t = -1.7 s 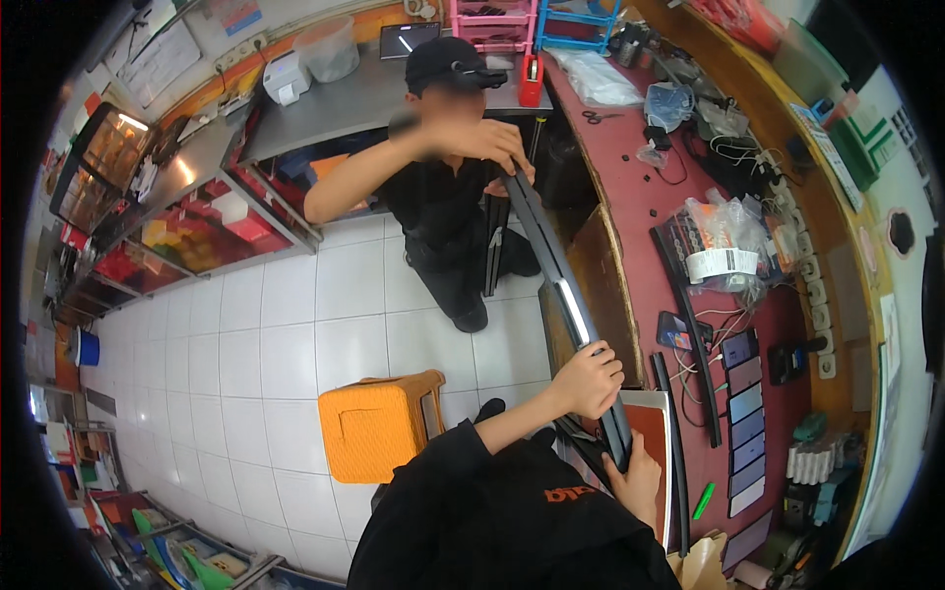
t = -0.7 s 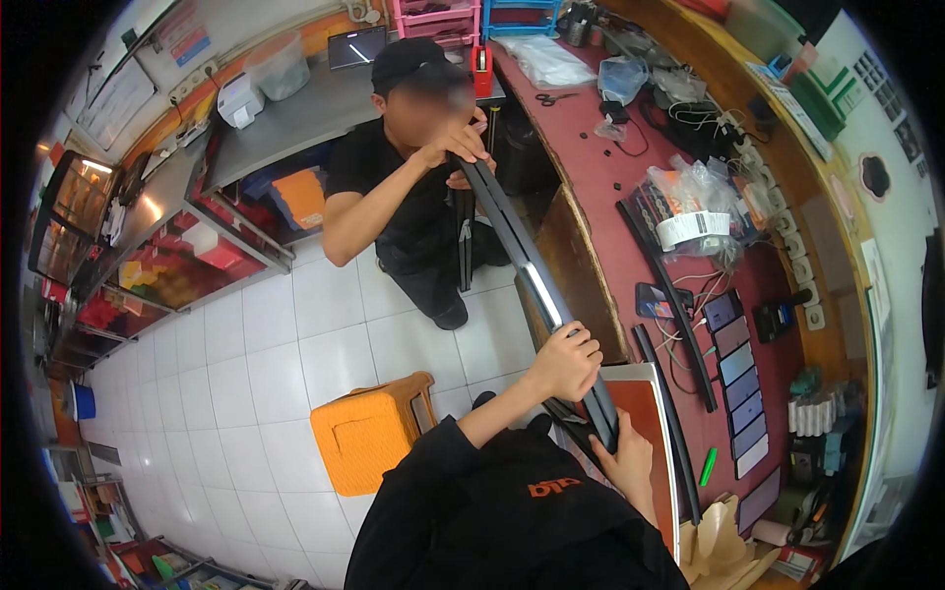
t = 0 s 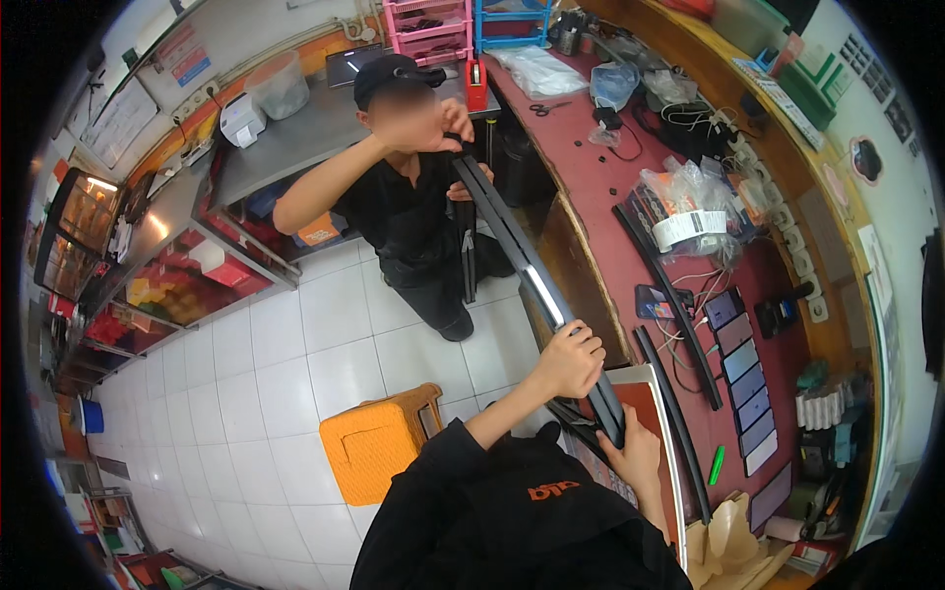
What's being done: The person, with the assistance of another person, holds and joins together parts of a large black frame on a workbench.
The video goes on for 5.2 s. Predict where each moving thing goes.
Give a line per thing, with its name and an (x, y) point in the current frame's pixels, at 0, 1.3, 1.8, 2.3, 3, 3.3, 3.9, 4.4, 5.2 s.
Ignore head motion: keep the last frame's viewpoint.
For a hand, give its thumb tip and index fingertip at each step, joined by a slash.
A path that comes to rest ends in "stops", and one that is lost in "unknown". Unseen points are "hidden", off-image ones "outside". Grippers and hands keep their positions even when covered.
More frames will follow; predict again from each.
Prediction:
long black metal frame: (545, 292) (531, 303) (532, 307) (530, 301) (527, 297) (535, 293) (539, 292) (541, 290) (539, 302)
right hand: (599, 434)/(621, 406) (583, 441)/(607, 412) (573, 441)/(598, 417) (576, 439)/(598, 413) (578, 438)/(601, 409) (584, 437)/(607, 406) (591, 435)/(614, 408) (593, 433)/(615, 411) (612, 433)/(625, 408)

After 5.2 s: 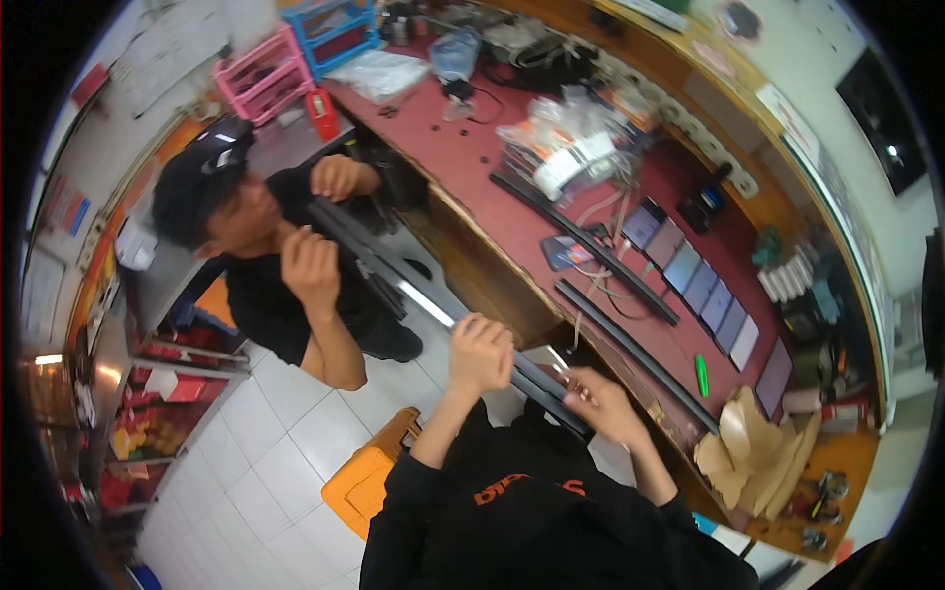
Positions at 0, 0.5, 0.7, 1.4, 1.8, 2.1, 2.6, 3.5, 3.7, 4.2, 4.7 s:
long black metal frame: (440, 307) (448, 324) (451, 322) (453, 325) (454, 331) (452, 332) (440, 320) (447, 296) (443, 297) (431, 305) (433, 304)
red sign board with white edge: (579, 383) (608, 440) (618, 443) (663, 477) (667, 476) stops
left hand: (511, 351)/(508, 343) (492, 347)/(489, 342) (486, 340)/(483, 339) (483, 337)/(478, 335) (483, 342)/(478, 339) (483, 343)/(477, 343) (492, 348)/(488, 341) (521, 344)/(517, 338) (519, 343)/(515, 336) (503, 346)/(499, 341) (499, 345)/(496, 341)
right hand: (568, 402)/(573, 372) (614, 449)/(615, 434) (631, 452)/(627, 438) (690, 490)/(690, 485) (691, 489)/(694, 483) (675, 471)/(695, 452) (557, 436)/(566, 395) (574, 393)/(572, 377) (569, 395)/(568, 377) (557, 398)/(557, 382) (553, 397)/(554, 381)

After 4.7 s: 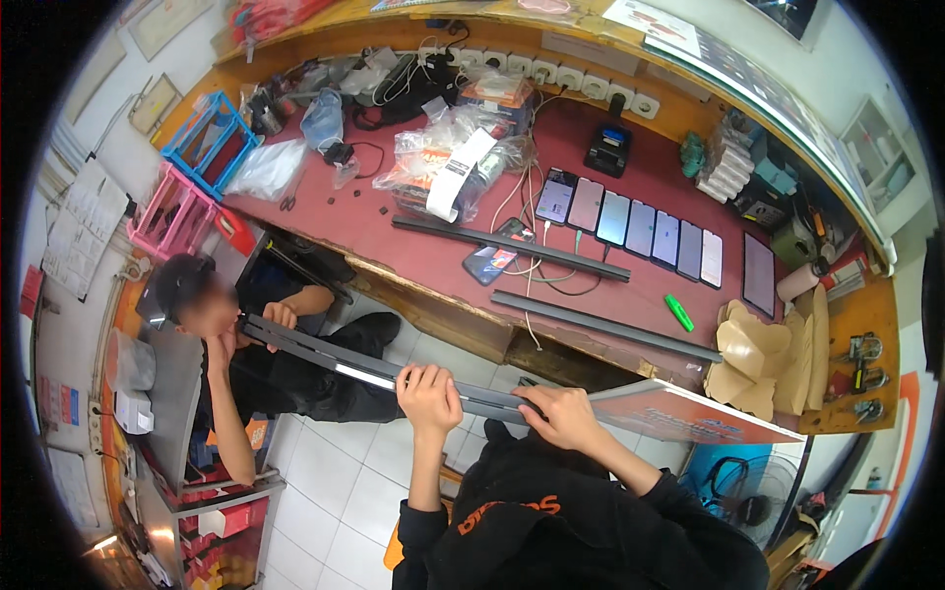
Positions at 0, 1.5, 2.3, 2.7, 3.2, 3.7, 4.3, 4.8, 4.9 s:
long black metal frame: (376, 373) (389, 373) (381, 374) (383, 365) (380, 352) (382, 352) stops
left hand: (452, 382)/(449, 380) (443, 379)/(439, 379) (445, 380)/(443, 378) (462, 374)/(457, 366) (469, 368)/(463, 365) (468, 366)/(462, 363) (470, 364)/(464, 363) stops
right hand: (521, 409)/(518, 393) (510, 408)/(511, 394) (514, 409)/(511, 392) (529, 403)/(523, 387) (536, 393)/(530, 379) (536, 390)/(530, 376) stops

